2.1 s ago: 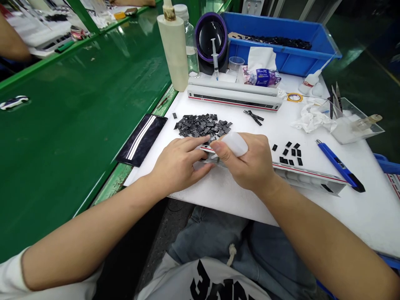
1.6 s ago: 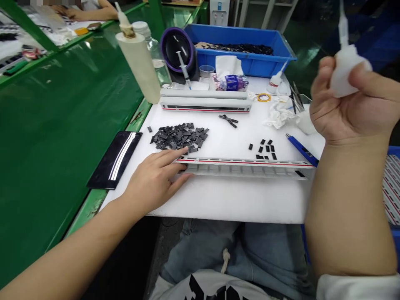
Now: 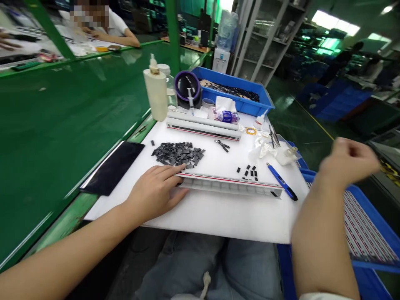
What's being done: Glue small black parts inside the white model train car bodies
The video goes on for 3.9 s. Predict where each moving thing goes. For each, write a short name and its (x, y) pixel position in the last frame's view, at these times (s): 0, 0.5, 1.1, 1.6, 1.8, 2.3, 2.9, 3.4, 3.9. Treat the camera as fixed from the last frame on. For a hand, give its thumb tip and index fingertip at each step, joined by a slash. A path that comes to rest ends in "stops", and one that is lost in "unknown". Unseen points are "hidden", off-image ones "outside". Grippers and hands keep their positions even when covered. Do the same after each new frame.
left hand: (187, 188)/(181, 185) (188, 190)/(181, 187) (187, 189)/(182, 187) (186, 187)/(180, 185) (186, 187)/(180, 184) (186, 187)/(179, 186) (181, 188)/(176, 187) (180, 188)/(174, 190) (178, 184)/(174, 187)
right hand: (336, 142)/(332, 142) (190, 190)/(187, 189) (188, 189)/(184, 187) unknown

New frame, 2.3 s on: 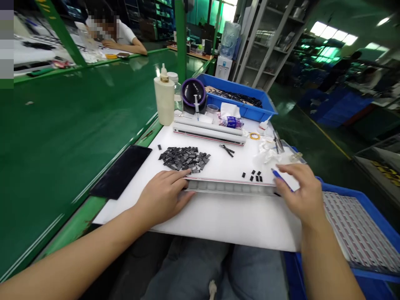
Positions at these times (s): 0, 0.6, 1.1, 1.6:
left hand: (193, 192)/(186, 190) (188, 193)/(183, 192) (187, 193)/(182, 195) (185, 189)/(181, 192)
right hand: (279, 175)/(281, 164) (259, 195)/(263, 180) (259, 195)/(262, 181) (262, 196)/(268, 181)

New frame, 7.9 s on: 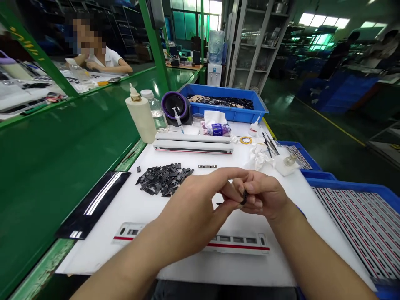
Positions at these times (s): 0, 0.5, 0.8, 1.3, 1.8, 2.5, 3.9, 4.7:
strip of black plastic parts: (243, 197) (221, 184) (226, 184) (198, 173) (229, 169) (240, 179) hidden hidden
strip of black plastic parts: (208, 167) (208, 167) (208, 167) (208, 167) hidden hidden (211, 168) (231, 175)
left hand: (235, 201)/(252, 179) (229, 179)/(220, 165) (234, 183)/(223, 170) (213, 177)/(209, 170) (233, 158)/(226, 156) (241, 184)/(238, 188) (211, 168)/(208, 166) (233, 179)/(223, 187)
right hand: (246, 189)/(242, 195) (236, 179)/(236, 186) (238, 174)/(239, 180) (227, 194)/(226, 199) (238, 176)/(232, 169) (248, 173)/(246, 176) (237, 177)/(232, 180) (239, 177)/(230, 174)

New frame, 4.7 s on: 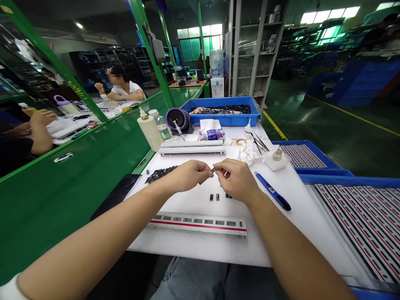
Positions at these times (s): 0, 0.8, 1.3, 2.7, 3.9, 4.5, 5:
strip of black plastic parts: (212, 170) (204, 175) (211, 176) (218, 167) hidden hidden hidden
small black rectangular part: hidden hidden hidden hidden (221, 161) (212, 169) (210, 169)
left hand: (214, 173)/(208, 181) (211, 175)/(205, 184) (214, 179)/(215, 184) (218, 172)/(217, 176) (176, 166)/(173, 168) (212, 173)/(210, 170) (209, 173)/(210, 171)
right hand: (220, 171)/(212, 170) (224, 165)/(217, 163) (216, 169)/(216, 170) (222, 162)/(224, 165) (223, 158)/(225, 162) (215, 166)/(215, 171) (218, 170)/(214, 174)

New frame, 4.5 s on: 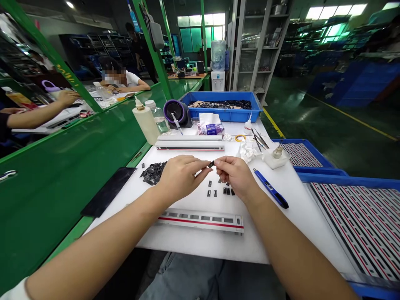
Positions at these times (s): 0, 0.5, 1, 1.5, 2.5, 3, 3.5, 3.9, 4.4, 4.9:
white train car body with red stripe: (188, 220) (188, 220) (188, 220) (188, 220) (175, 221) (175, 216) (175, 216) (176, 219) (170, 219) (171, 217)
small black rectangular part: (211, 164) (209, 164) (194, 183) (195, 183) (113, 230) hidden hidden hidden hidden hidden
left hand: (210, 168)/(209, 166) (207, 168)/(209, 167) (192, 187)/(194, 181) (191, 186)/(199, 185) (101, 237)/(109, 234) (119, 233)/(128, 224) (123, 234)/(129, 223) (130, 229)/(133, 219) (129, 222)/(131, 222) (136, 218)/(136, 212)
right hand: (214, 161)/(214, 166) (217, 166)/(212, 170) (223, 162)/(218, 164) (219, 166)/(215, 169) (207, 232)/(189, 210) (206, 221)/(191, 210) (204, 221)/(195, 204) (204, 227)/(194, 206) (202, 236)/(191, 208) (243, 150)/(251, 148)

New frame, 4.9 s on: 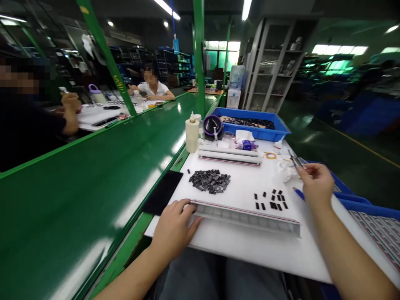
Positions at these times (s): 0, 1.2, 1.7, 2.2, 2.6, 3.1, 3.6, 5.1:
small white glue bottle: hidden (237, 180) (232, 197) (228, 202) (241, 182) (235, 197) (223, 202) (222, 199)
white train car body with red stripe: (242, 218) (255, 217) (258, 218) (259, 218) (257, 219) (260, 216) stops
left hand: (198, 216)/(195, 211) (215, 216)/(206, 212) (216, 213)/(207, 211) (214, 214)/(207, 208) (214, 213)/(207, 208) (215, 211)/(208, 205) stops
right hand: (295, 166)/(298, 164) (238, 177)/(236, 170) (221, 195)/(220, 201) (215, 199)/(215, 204) (245, 171)/(234, 184) (223, 195)/(221, 201) (207, 200)/(214, 207) (208, 198)/(212, 205)

